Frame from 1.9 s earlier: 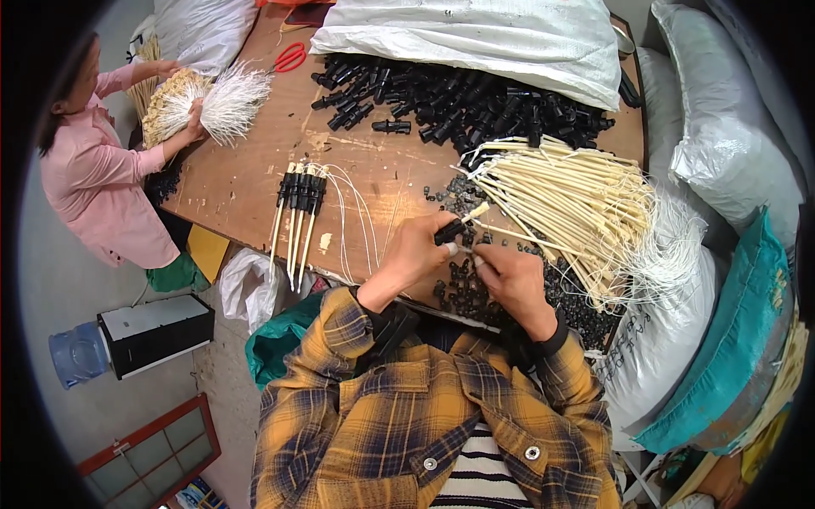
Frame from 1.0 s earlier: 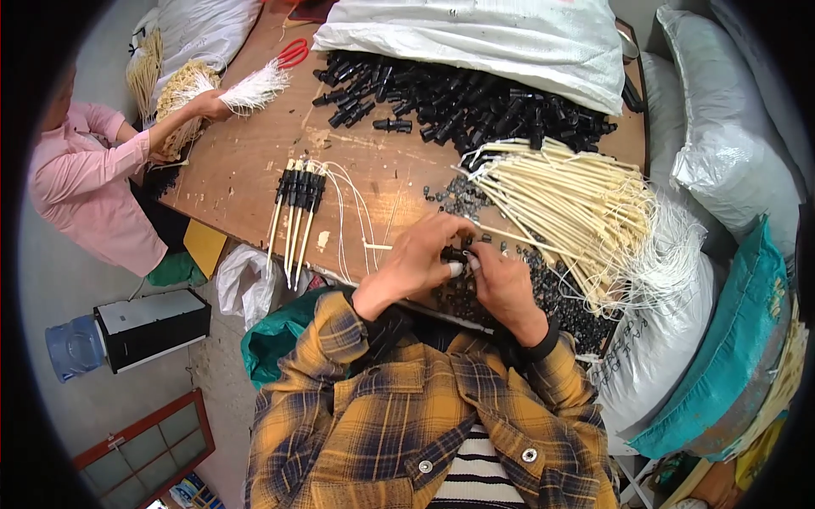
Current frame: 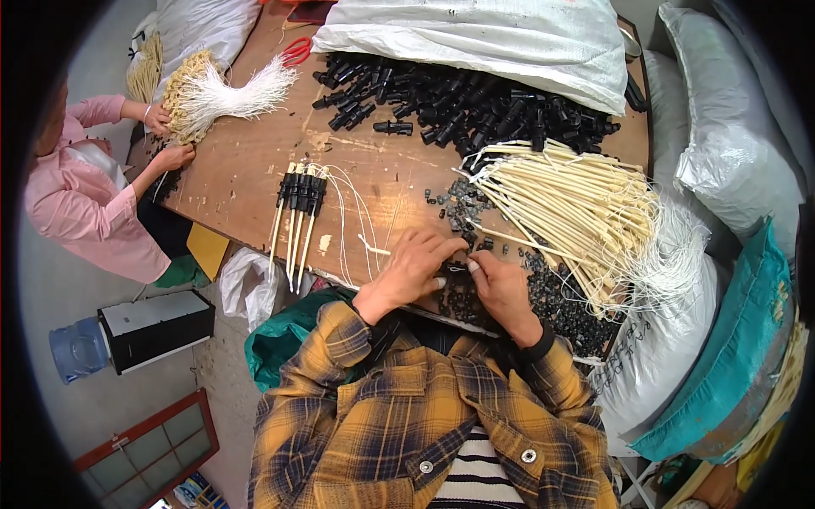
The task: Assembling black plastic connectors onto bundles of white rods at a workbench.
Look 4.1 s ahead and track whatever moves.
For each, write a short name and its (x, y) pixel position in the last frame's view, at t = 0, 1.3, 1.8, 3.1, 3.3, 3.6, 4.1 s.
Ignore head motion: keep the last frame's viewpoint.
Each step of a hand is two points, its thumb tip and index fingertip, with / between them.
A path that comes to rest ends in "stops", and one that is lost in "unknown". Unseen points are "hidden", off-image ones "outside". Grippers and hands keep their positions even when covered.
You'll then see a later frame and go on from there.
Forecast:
cream rod with black connector and string: (452, 266) (479, 261) (481, 255) (466, 248) (471, 249) (376, 219) (330, 204)
left hand: (437, 278)/(463, 245) (415, 191)/(424, 177) (488, 252)/(505, 243) (464, 258)/(483, 234) (460, 257)/(476, 238) (376, 218)/(382, 207) (405, 149)/(408, 124)
right hand: (468, 263)/(470, 257) (496, 255)/(495, 254) (494, 241)/(490, 238) (496, 262)/(487, 247) (476, 257)/(487, 236) (490, 253)/(486, 246) (551, 257)/(553, 251)

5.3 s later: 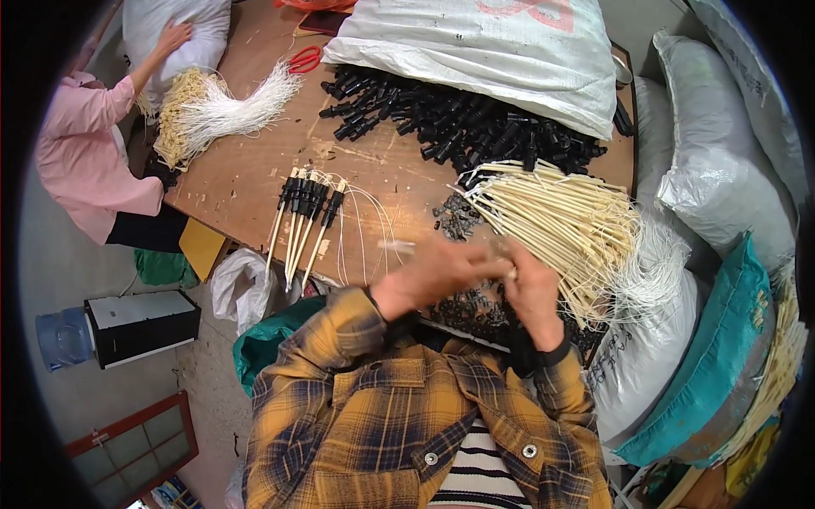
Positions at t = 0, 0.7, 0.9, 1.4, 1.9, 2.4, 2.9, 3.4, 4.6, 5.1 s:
black plastic connector: (481, 261) (449, 250) (451, 255) (458, 261) (453, 260) (460, 286) (477, 261) (468, 260) (333, 202) (332, 210)
cream rod with white string: (439, 252) (408, 256) (409, 258) (419, 256) (428, 257) (432, 296) (443, 262) (434, 250) (327, 224) (320, 240)
left hand: (471, 263)/(490, 256) (435, 258)/(452, 240) (436, 262)/(454, 245) (458, 270)/(469, 247) (456, 265)/(461, 257) (451, 252)/(460, 247) (468, 252)/(476, 240) (468, 262)/(474, 252) (337, 202)/(327, 187) (413, 181)/(426, 172)
right hand: (506, 261)/(509, 244) (480, 267)/(478, 256) (479, 267)/(477, 258) (475, 270)/(473, 259) (475, 268)/(474, 257) (471, 277)/(470, 272) (488, 260)/(484, 258) (482, 264)/(484, 256) (481, 270)/(486, 262) (522, 263)/(526, 260)

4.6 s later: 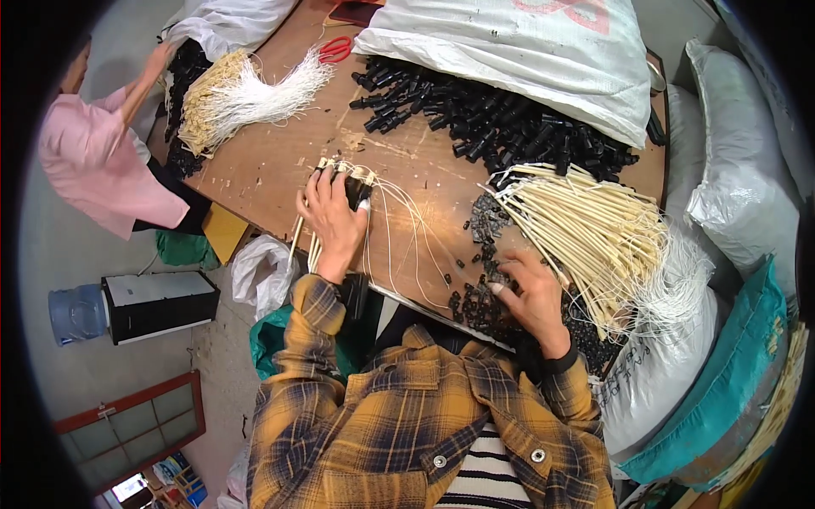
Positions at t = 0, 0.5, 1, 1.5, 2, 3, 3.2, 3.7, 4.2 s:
cream rod with white string: (353, 216) (344, 231) stops
black plastic connector: hidden hidden (464, 192) (458, 208) (472, 232) (480, 255) (481, 260) (482, 271) (483, 284)
cream rod with white string: hidden (505, 244) (518, 230) (511, 258) (455, 247) (433, 254) (434, 257) (443, 263) (452, 284)
left hand: (364, 194)/(355, 178) (442, 177)/(456, 169) (457, 198)/(470, 181) (462, 208)/(474, 202) (476, 246)/(477, 237) (466, 264)/(486, 249) (468, 268)/(488, 253) (482, 275)/(504, 250) (479, 273)/(481, 270)
right hand: (507, 273)/(511, 265) (547, 268)/(551, 266) (547, 275)/(548, 269) (539, 291)/(539, 284) (506, 285)/(509, 274) (507, 277)/(507, 266) (508, 277)/(508, 267) (499, 281)/(500, 267) (493, 282)/(492, 276)

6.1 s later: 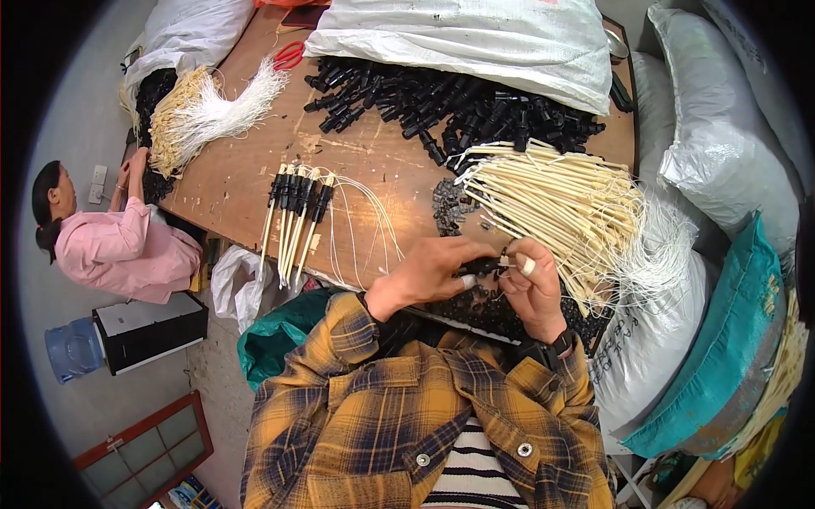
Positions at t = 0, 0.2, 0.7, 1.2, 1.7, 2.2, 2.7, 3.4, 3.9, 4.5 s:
black plastic connector: (480, 266) (463, 257) (453, 257) (435, 245) (322, 203) stops
cream rod with white string: (439, 271) (406, 256) (399, 265) (375, 256) (310, 236) stops
black plastic connector: (432, 148) (432, 148) (432, 148) (432, 148) (432, 148) (419, 183) (442, 242) (438, 224) (437, 241) (448, 239)
cream rod with white string: hidden hidden hidden hidden (506, 219) (487, 209) (475, 256) (422, 242) (405, 252) (416, 255)
left hand: (470, 271)/(486, 234) (455, 267)/(472, 244) (449, 267)/(460, 247) (420, 246)/(424, 234) (404, 183)/(413, 155) (416, 189)/(427, 173) (443, 242)/(459, 229) (436, 235)/(441, 217) (425, 254)/(450, 228) (448, 255)/(465, 231)
right hand: (520, 257)/(513, 247) (500, 268)/(488, 247) (487, 275)/(471, 254) (468, 251)/(471, 233) (530, 243)/(536, 238) (523, 249)/(526, 245) (494, 269)/(495, 258) (461, 267)/(467, 255) (473, 256)/(471, 244) (470, 264)/(467, 254)

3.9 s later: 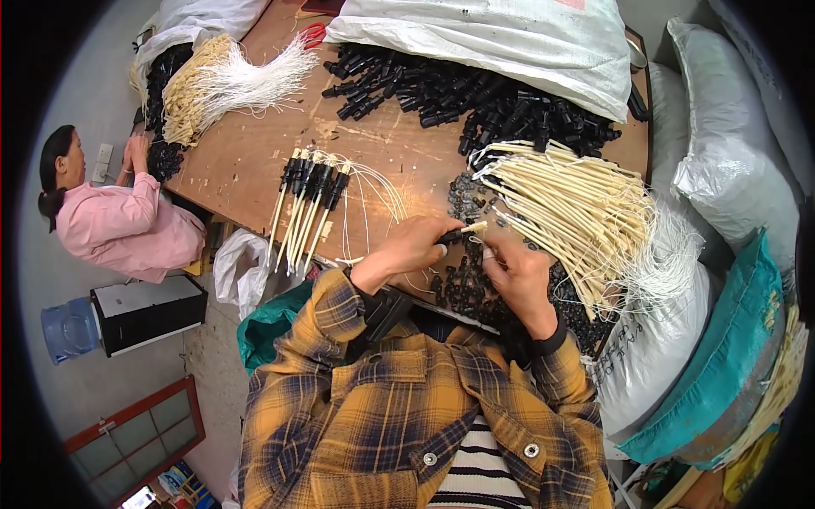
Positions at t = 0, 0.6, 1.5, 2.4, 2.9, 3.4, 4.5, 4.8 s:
black plastic connector: (451, 235) (463, 234) (460, 259) (477, 279) (472, 258) (465, 252) (335, 188) (352, 205)
cream rod with white string: (418, 244) (430, 248) (416, 260) (433, 285) (426, 265) (424, 252) (319, 220) (325, 232)
left hand: (438, 248)/(464, 223) (461, 250)/(480, 227) (457, 273)/(486, 243) (393, 245)/(399, 235) (473, 260)/(480, 248) (468, 254)/(475, 239) (338, 191)/(331, 175) (446, 171)/(457, 150)
right hand: (487, 252)/(485, 240) (483, 260)/(481, 250) (474, 267)/(472, 253) (489, 272)/(489, 270) (484, 255)/(480, 257) (482, 251)/(482, 251) (479, 258)/(483, 247) (540, 248)/(544, 238)

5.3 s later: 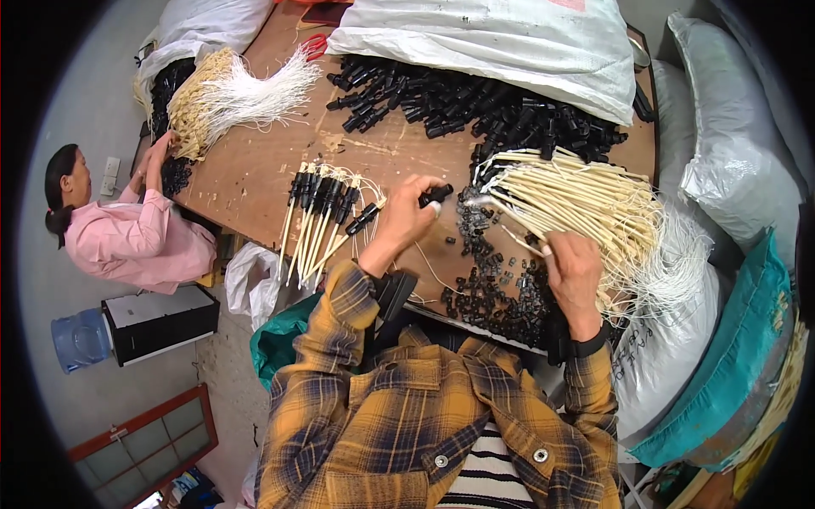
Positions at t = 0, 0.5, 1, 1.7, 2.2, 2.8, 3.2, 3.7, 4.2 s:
black plastic connector: (436, 195) (458, 231) (466, 231) (473, 255) (465, 267) (483, 274) (479, 258) (472, 253) (477, 261)
cream rod with white string: (516, 218) (497, 256) (449, 248) (421, 256) (425, 264) (451, 273) (431, 260) (433, 259) (418, 260)
left hand: (433, 203)/(436, 184) (457, 224)/(468, 222) (461, 242)/(461, 232) (452, 261)/(473, 242) (462, 274)/(482, 248) (445, 236)/(459, 218) (484, 256)/(490, 244) (478, 261)/(483, 238) (469, 265)/(484, 249)
right hand: (550, 245)/(551, 236) (517, 271)/(523, 234) (493, 281)/(506, 275) (490, 267)/(489, 256) (479, 272)/(478, 260) (499, 267)/(498, 264) (493, 260)/(489, 259) (497, 260)/(496, 258) (495, 270)/(491, 259)

